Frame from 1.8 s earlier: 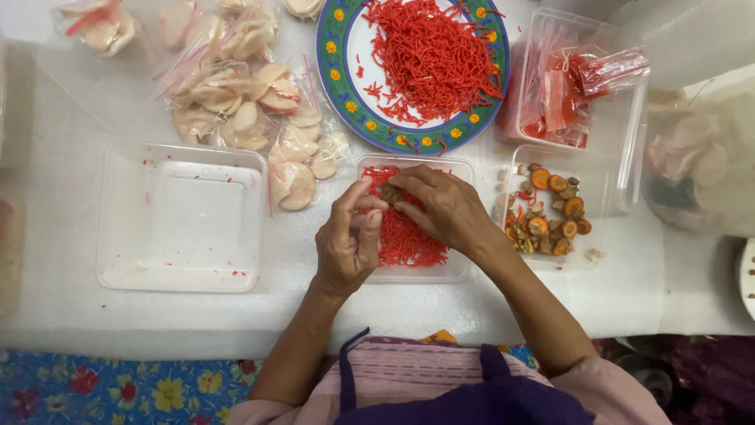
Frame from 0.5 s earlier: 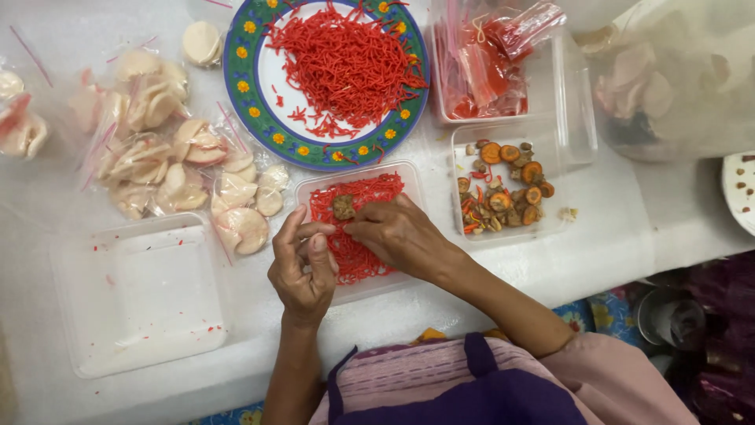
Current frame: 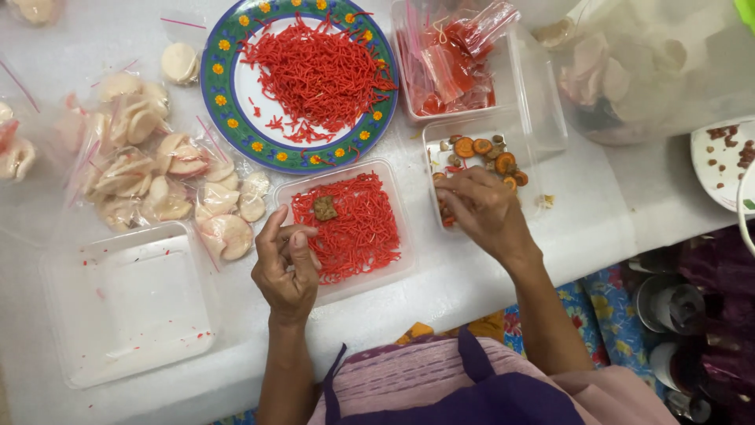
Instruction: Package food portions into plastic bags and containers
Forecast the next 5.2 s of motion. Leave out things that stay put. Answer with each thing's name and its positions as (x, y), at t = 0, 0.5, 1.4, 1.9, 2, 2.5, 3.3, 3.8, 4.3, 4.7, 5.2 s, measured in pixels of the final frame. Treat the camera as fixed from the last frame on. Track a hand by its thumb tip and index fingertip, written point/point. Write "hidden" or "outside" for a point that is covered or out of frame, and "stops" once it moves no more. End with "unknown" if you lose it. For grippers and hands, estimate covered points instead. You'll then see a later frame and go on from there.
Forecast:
orange carrot slice: (505, 163) (499, 159) (371, 223) (336, 231) stops
left hand: (295, 235)/(282, 211) (334, 235)/(338, 221) (345, 242)/(341, 221) (329, 234)/(324, 222) (328, 234)/(323, 223) (322, 229)/(319, 226) (331, 230)/(324, 222) (349, 233)/(342, 221) (429, 206)/(424, 194) (499, 167)/(474, 168) (477, 167)/(463, 171)
right hand: (438, 194)/(435, 187) (510, 169)/(502, 154) (374, 226)/(367, 210) (343, 221)/(331, 203) (346, 228)/(334, 204) (347, 227)/(329, 205) (354, 231)/(339, 213) (483, 201)/(483, 189) (521, 192)/(510, 187) (489, 185)/(480, 180) (488, 188)/(491, 184)

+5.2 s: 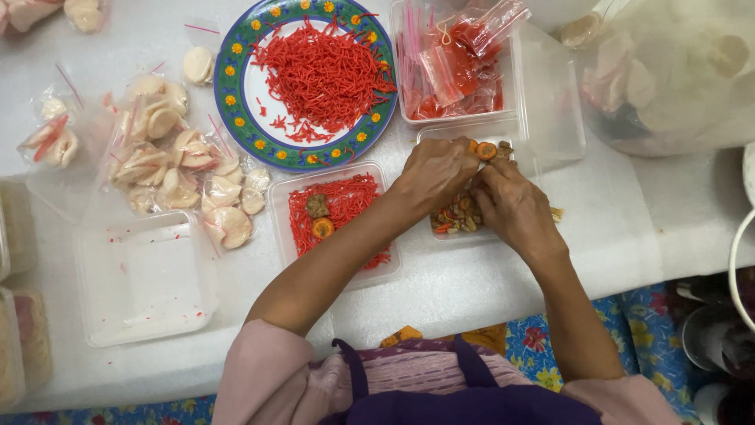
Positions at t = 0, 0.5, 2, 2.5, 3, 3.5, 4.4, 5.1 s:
left hand: (470, 168)/(458, 172) (457, 164)/(457, 166) (309, 249)/(310, 249) (298, 248)/(305, 244) (294, 252)/(300, 250) (301, 252)/(303, 251) (365, 242)/(353, 241) (448, 167)/(449, 167)
right hand: (478, 191)/(481, 187) (481, 189)/(480, 175) (329, 240)/(323, 240) (328, 251)/(315, 238) (324, 246)/(317, 240) (323, 243)/(320, 240) (447, 205)/(441, 199) (468, 203)/(471, 197)

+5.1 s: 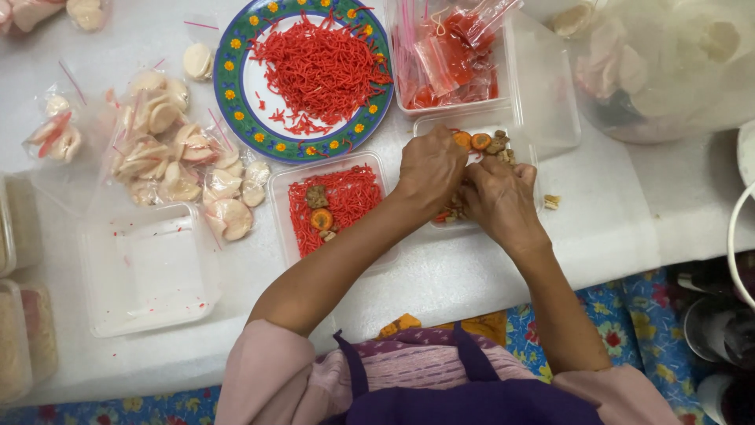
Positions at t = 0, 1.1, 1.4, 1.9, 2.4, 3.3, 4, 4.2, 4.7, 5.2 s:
left hand: (445, 154)/(446, 155) (300, 233)/(304, 228) (292, 243)/(299, 238) (287, 243)/(300, 233) (290, 240)/(301, 232) (316, 238)/(313, 233) (450, 215)/(452, 217) (468, 212)/(467, 212) (468, 208)/(469, 209) (329, 226)/(327, 219)
right hand: (464, 189)/(467, 183) (355, 227)/(349, 218) (330, 225)/(323, 216) (326, 222)/(321, 215) (329, 221)/(322, 214) (360, 233)/(356, 222) (492, 204)/(491, 197) (491, 203)/(488, 195) (488, 201)/(489, 199) (447, 210)/(448, 204)

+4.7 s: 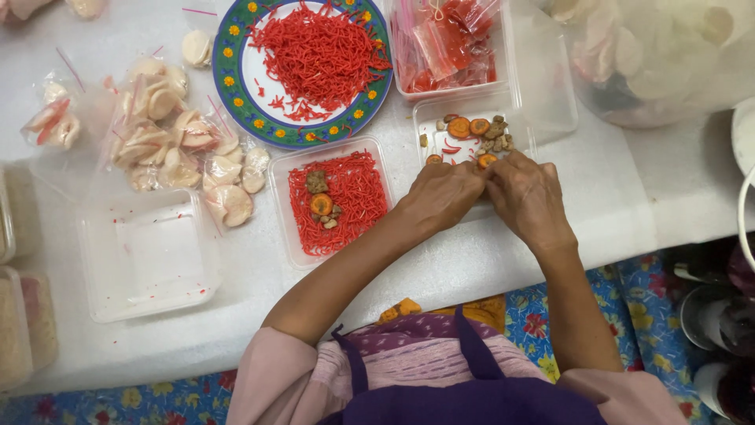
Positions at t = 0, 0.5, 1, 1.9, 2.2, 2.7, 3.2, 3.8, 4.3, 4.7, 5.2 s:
left hand: (468, 189)/(468, 191) (330, 205)/(327, 198) (293, 217)/(291, 223) (284, 223)/(290, 221) (283, 221)/(291, 219) (291, 215)/(292, 219) (307, 219)/(299, 219) (406, 176)/(402, 173) (445, 133)/(447, 134) (444, 127)/(448, 135) (438, 153)/(437, 157)
right hand: (487, 183)/(488, 181) (447, 189)/(447, 182) (341, 199)/(334, 193) (329, 202)/(326, 200) (329, 204)/(326, 203) (334, 206)/(327, 200) (391, 196)/(387, 190) (497, 159)/(494, 151) (498, 159)/(494, 153) (487, 163)/(488, 152) (481, 157)/(484, 150)

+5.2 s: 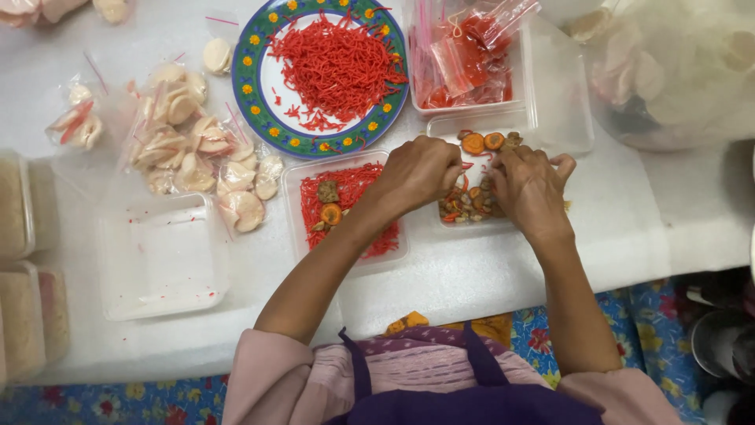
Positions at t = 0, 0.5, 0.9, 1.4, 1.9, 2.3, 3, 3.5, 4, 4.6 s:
left hand: (451, 171)/(450, 174) (310, 212)/(309, 211) (302, 230)/(303, 226) (295, 233)/(297, 229) (298, 230)/(300, 230) (301, 229)/(303, 229) (299, 247)/(297, 244) (310, 247)/(309, 244) (310, 251)/(309, 249) (195, 186)/(190, 186)
right hand: (494, 174)/(497, 167) (401, 212)/(397, 204) (346, 214)/(342, 208) (338, 211)/(336, 204) (337, 211)/(335, 203) (339, 213)/(336, 207) (355, 239)/(349, 228) (355, 242)/(350, 231) stops

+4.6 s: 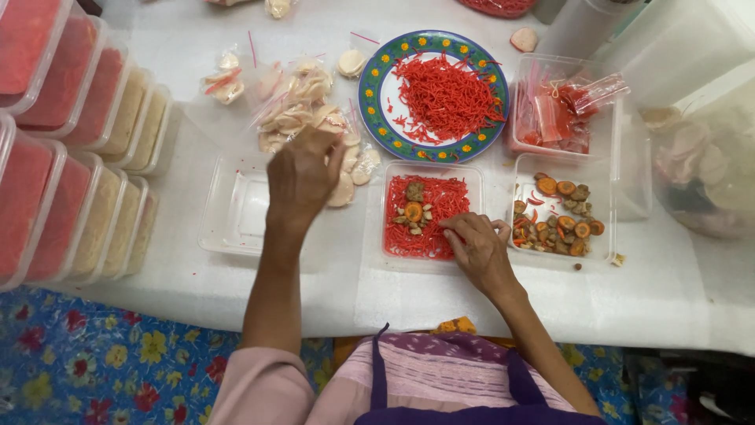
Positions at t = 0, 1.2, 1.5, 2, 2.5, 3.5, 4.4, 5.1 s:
small zip bag of white crackers: hidden (438, 174) (460, 190) (453, 200) (451, 202) (454, 209) (458, 244) (462, 250)
left hand: (343, 146)/(337, 146) (419, 154)/(426, 151) (437, 178)/(441, 175) (441, 189)/(446, 183) (449, 182)/(454, 178) (459, 185)/(462, 181) (465, 232)/(473, 223) (466, 239)/(476, 231)
right hand: (444, 231)/(439, 225) (475, 196)/(450, 192) (503, 182)/(464, 158) (460, 190)/(460, 166) (459, 186)/(460, 176) (474, 198)/(469, 191) (471, 241)/(465, 232) (474, 242)/(473, 236)

